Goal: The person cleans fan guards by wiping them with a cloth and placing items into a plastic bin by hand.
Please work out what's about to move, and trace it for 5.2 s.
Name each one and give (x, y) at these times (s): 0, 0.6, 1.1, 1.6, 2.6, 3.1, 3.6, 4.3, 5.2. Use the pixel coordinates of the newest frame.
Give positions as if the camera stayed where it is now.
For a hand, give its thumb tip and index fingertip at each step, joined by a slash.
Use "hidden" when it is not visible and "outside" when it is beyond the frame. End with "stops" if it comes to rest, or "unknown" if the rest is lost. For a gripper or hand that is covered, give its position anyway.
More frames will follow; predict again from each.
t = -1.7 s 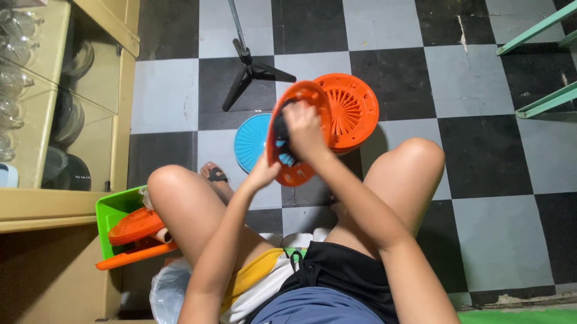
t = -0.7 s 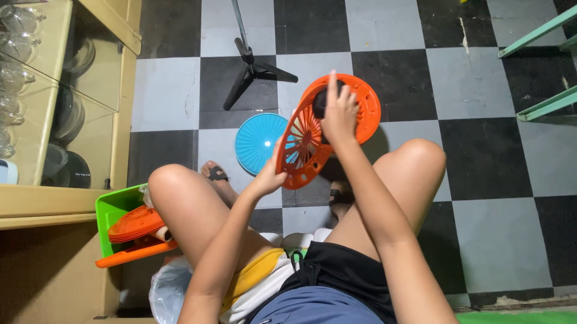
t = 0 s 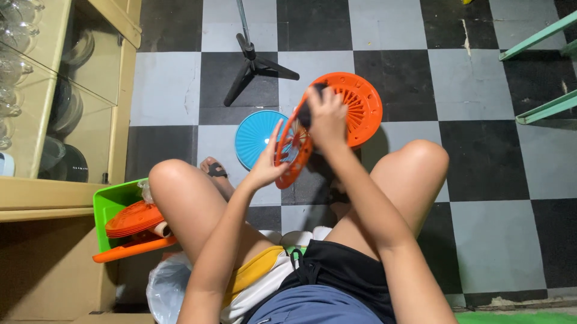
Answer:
black cloth: (309, 108) (289, 127) (287, 122) (299, 104) (327, 99) (325, 112) (308, 111) (322, 111) (304, 117)
left hand: (286, 164)/(280, 122) (281, 165)/(278, 127) (281, 162)/(276, 121) (279, 164)/(283, 134) (280, 170)/(283, 138) (275, 169)/(282, 126) (276, 162)/(280, 130) (282, 164)/(286, 122) (274, 165)/(280, 129)
right hand: (317, 115)/(310, 89) (300, 129)/(293, 88) (292, 130)/(282, 102) (307, 115)/(301, 79) (332, 104)/(332, 60) (325, 108)/(326, 77) (311, 114)/(313, 81) (323, 110)/(321, 83) (312, 116)/(303, 87)

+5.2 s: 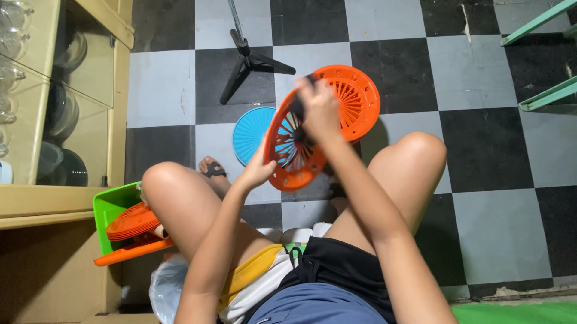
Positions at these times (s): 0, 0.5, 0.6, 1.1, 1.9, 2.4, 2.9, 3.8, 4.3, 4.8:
orange slotted plastic fan guard: (298, 138) (300, 137) (304, 138) (298, 135) (290, 124) (287, 117) (302, 130) (254, 109) (289, 127) (278, 119)
black cloth: (301, 112) (282, 117) (308, 105) (306, 111) (323, 98) (281, 100) (290, 98) (306, 106) (296, 125) (271, 113)
left hand: (273, 163)/(277, 126) (276, 161)/(275, 128) (277, 166)/(280, 132) (274, 166)/(274, 127) (265, 150)/(264, 128) (263, 149)/(263, 126) (280, 157)/(279, 131) (215, 128)/(228, 115) (244, 131)/(259, 122) (241, 134)/(246, 122)
right hand: (310, 112)/(299, 82) (290, 118)/(272, 95) (313, 104)/(304, 70) (313, 111)/(306, 75) (321, 94)/(334, 65) (280, 122)/(287, 83) (296, 116)/(285, 94) (313, 129)/(303, 109) (308, 107)/(318, 85) (264, 150)/(273, 101)

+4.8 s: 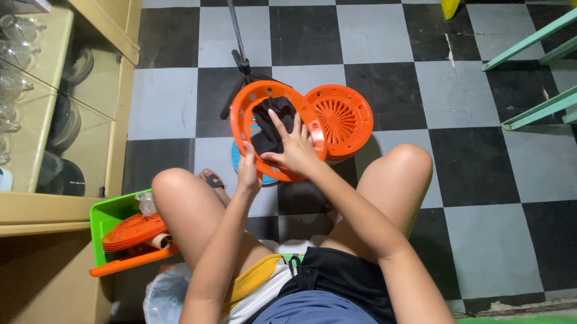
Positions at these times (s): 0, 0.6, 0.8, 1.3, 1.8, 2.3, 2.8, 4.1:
orange slotted plastic fan guard: (278, 131) (295, 137) (262, 117) (293, 141) (272, 121) (283, 129) (253, 118) (257, 122)
black cloth: (272, 124) (282, 126) (269, 149) (277, 124) (264, 158) (267, 140) (287, 147) (300, 133)
left hand: (243, 144)/(247, 133) (261, 141)/(269, 137) (226, 131)/(238, 123) (263, 144)/(270, 137) (236, 134)/(246, 130) (241, 134)/(251, 127) (208, 134)/(222, 124) (210, 135)/(224, 123)
right hand: (264, 159)/(274, 113) (292, 139)/(283, 116) (283, 164)/(265, 145) (288, 137)/(269, 123) (275, 161)/(260, 149) (273, 154)/(262, 135) (308, 155)/(285, 145) (312, 148)/(295, 132)

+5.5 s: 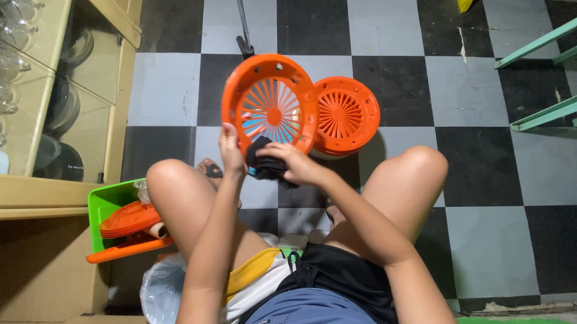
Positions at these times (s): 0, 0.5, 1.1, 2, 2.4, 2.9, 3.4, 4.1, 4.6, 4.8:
orange slotted plastic fan guard: (270, 112) (300, 140) (288, 121) (295, 131) (303, 139) (290, 126) (276, 117) (277, 126) (288, 135) (306, 147)
black cloth: (266, 160) (283, 116) (272, 148) (282, 129) (283, 115) (268, 138) (269, 154) (317, 129) (328, 106) (291, 114)
left hand: (224, 124)/(240, 117) (260, 133)/(272, 127) (235, 127)/(246, 118) (258, 132)/(269, 128) (266, 136)/(278, 132) (247, 126)/(260, 123) (233, 128)/(246, 123) (229, 127)/(243, 122) (243, 137)/(257, 128) (258, 137)/(272, 133)
right hand: (281, 173)/(257, 153) (307, 131)/(293, 106) (292, 153)/(272, 134) (278, 141)/(275, 122) (281, 132)/(274, 120) (276, 154)/(261, 143) (267, 162)/(261, 128) (323, 135)/(312, 115) (325, 117)/(328, 90) (286, 127)/(281, 111)

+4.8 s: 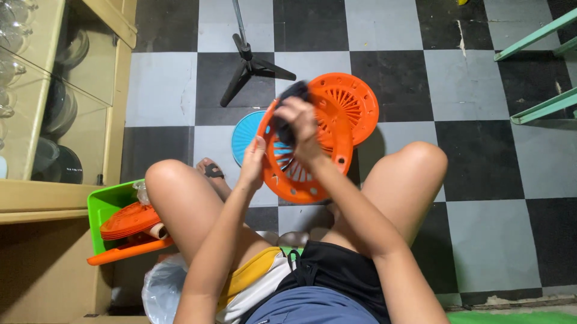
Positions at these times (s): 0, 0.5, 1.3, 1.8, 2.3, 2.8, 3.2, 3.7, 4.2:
orange slotted plastic fan guard: (305, 146) (284, 132) (265, 109) (257, 111) (266, 118) (294, 130) (281, 117) (284, 111) (261, 111)
black cloth: (288, 112) (321, 108) (261, 167) (288, 148) (305, 129) (321, 93) (262, 155) (265, 154) (325, 153)
left hand: (256, 137)/(270, 133) (233, 130)/(253, 125) (212, 130)/(231, 116) (202, 130)/(219, 115) (212, 129)/(234, 119) (245, 133)/(261, 124) (233, 126)/(249, 122) (237, 123)/(251, 116) (196, 132)/(215, 113)
right hand: (284, 126)/(279, 110) (318, 122)/(305, 98) (269, 174)/(250, 158) (297, 159)/(276, 141) (311, 140)/(298, 122) (319, 99)/(314, 84) (264, 163)/(252, 143) (267, 160)/(257, 140) (334, 137)/(321, 102)

